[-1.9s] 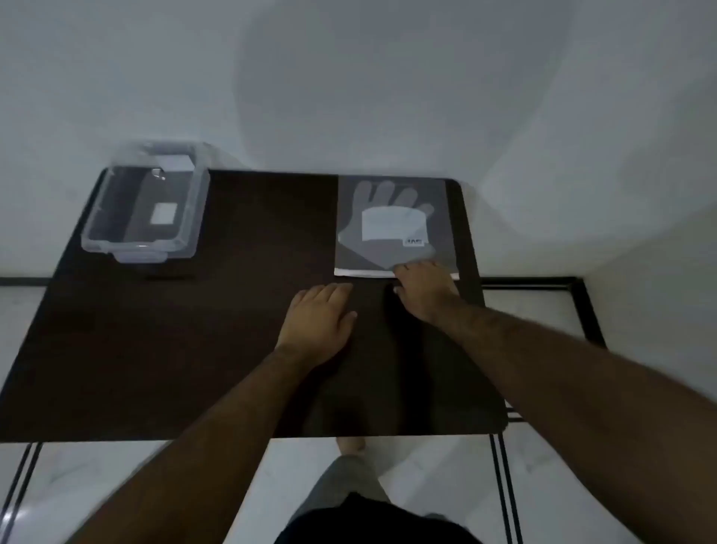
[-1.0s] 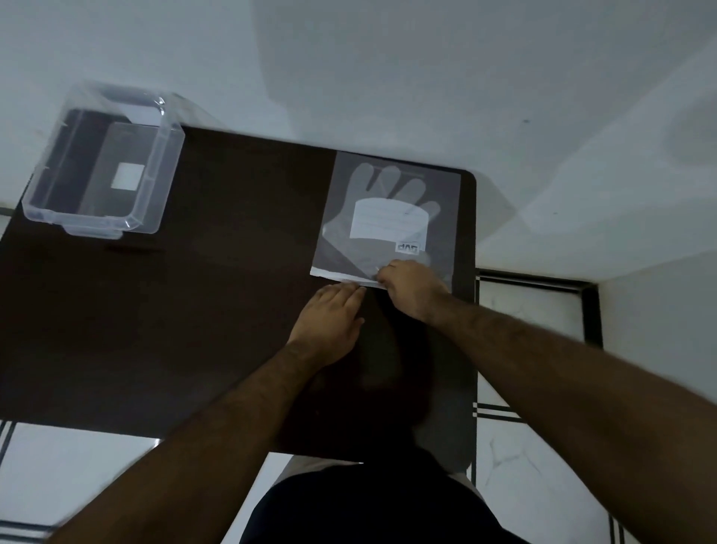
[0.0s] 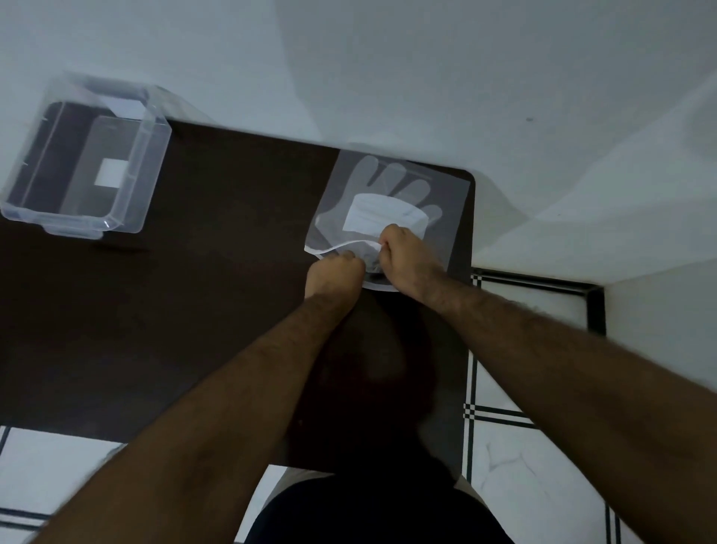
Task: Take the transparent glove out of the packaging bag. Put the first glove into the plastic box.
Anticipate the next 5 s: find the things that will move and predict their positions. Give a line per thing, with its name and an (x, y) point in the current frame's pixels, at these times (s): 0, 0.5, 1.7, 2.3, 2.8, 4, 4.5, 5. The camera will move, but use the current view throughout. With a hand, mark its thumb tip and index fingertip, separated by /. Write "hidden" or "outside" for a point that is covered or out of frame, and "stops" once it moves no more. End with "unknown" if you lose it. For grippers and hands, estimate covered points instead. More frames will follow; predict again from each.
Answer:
translucent zip packaging bag: (389, 215) (379, 217) (386, 227) (382, 231) stops
transparent plastic glove: (370, 219) (364, 225) (334, 352) (327, 337) (311, 377) (309, 398) (299, 401) (299, 400)
left hand: (351, 271)/(353, 270) (356, 279)/(354, 272) (314, 418)/(306, 425) (277, 390)/(280, 357) (250, 440)/(249, 417) (212, 422)/(221, 422) (248, 433)/(257, 434) (256, 434)/(259, 425)
right hand: (380, 243)/(383, 246) (377, 245)/(377, 236) (340, 283)/(351, 243) (313, 396)/(319, 344) (316, 431)/(300, 383) (248, 461)/(256, 454) (254, 441)/(250, 447) (274, 443)/(275, 439)

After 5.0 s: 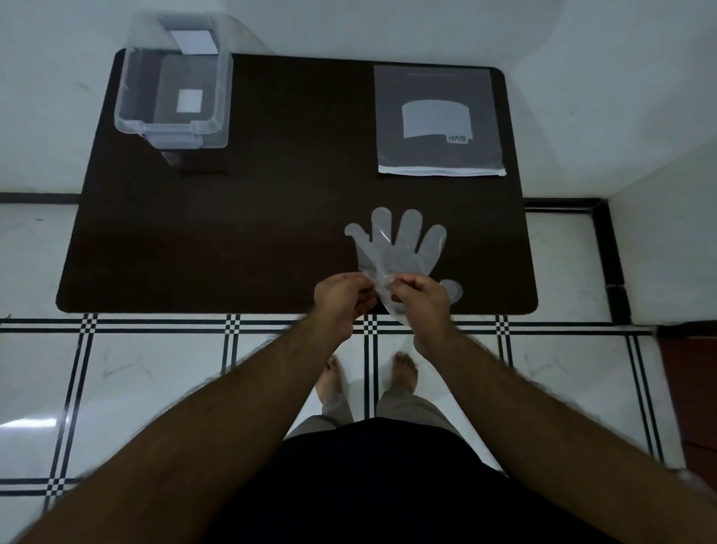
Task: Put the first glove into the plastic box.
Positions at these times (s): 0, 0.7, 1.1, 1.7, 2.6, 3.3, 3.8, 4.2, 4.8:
transparent plastic glove: (397, 260) (395, 262) (399, 257) (414, 234) (480, 220) (444, 131) (283, 125) (116, 61) (124, 7)
transparent plastic glove: hidden (368, 281) (375, 272) (369, 249) (383, 264) stops
left hand: (371, 284)/(370, 279) (354, 285)/(361, 263) (382, 291)/(379, 262) (382, 288)/(383, 239) (406, 256)/(395, 205) (415, 79)/(425, 62) (236, 86)/(241, 81) (37, 26)/(56, 36) outside
right hand: (391, 282)/(391, 280) (424, 268)/(424, 263) (428, 261)/(427, 254) (443, 235)/(445, 228) (513, 190)/(507, 182) (460, 52)/(462, 20) (282, 87)/(275, 77) (144, 7)/outside outside

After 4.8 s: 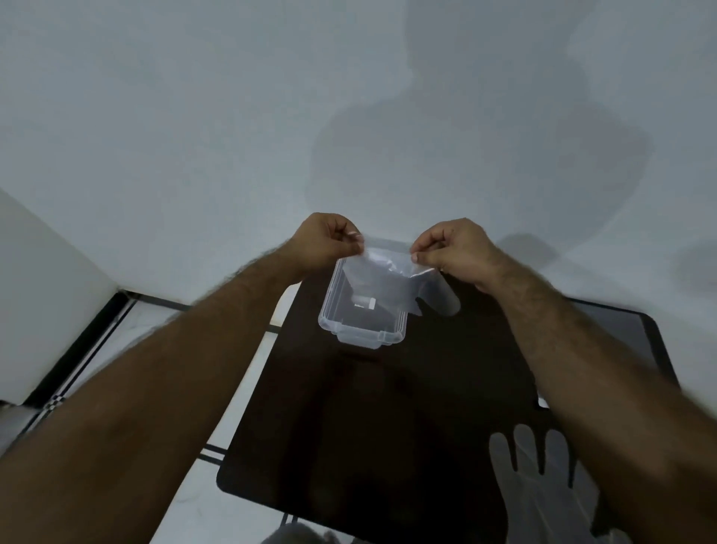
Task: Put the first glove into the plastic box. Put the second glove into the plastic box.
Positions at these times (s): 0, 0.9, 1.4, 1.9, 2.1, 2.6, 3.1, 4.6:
transparent plastic glove: (392, 278) (364, 235) (368, 271) (371, 286) (372, 281) (367, 296) (373, 283) (371, 293)
left hand: (356, 253)/(356, 246) (335, 263)/(340, 260) (339, 298)/(342, 298) (342, 307)/(343, 307) (339, 307)/(339, 309) (348, 318)/(338, 313) (361, 308)/(346, 306) (350, 308)/(345, 307)
right hand: (417, 262)/(416, 254) (376, 266)/(373, 265) (377, 310)/(377, 311) (373, 326)/(366, 321) (369, 317)/(368, 318) (373, 321)/(367, 287) (373, 330)/(367, 292) (384, 321)/(386, 304)

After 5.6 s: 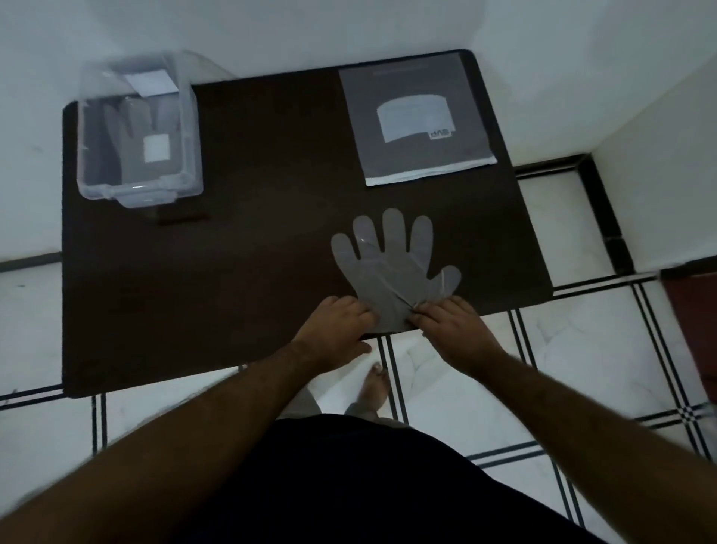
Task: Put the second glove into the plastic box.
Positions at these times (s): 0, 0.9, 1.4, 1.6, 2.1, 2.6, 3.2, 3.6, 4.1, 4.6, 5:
transparent plastic glove: (392, 278) (307, 257) (96, 145) (67, 80) outside (87, 74) (136, 116) (138, 127) (136, 129) (138, 131) (143, 136)
left hand: (373, 343)/(378, 312) (248, 251)/(252, 251) outside outside outside (51, 101)/(61, 93) (114, 153)/(125, 149) (120, 166)/(132, 166) (130, 172)/(134, 183) (127, 167)/(123, 177) (117, 145)/(115, 146)
right hand: (434, 346)/(416, 323) (315, 226)/(306, 221) (76, 66)/(70, 61) outside outside (126, 101)/(132, 103) (175, 160)/(180, 162) (164, 173)/(180, 173) (161, 181)/(179, 179) (182, 183)/(188, 175) (167, 150)/(170, 139)

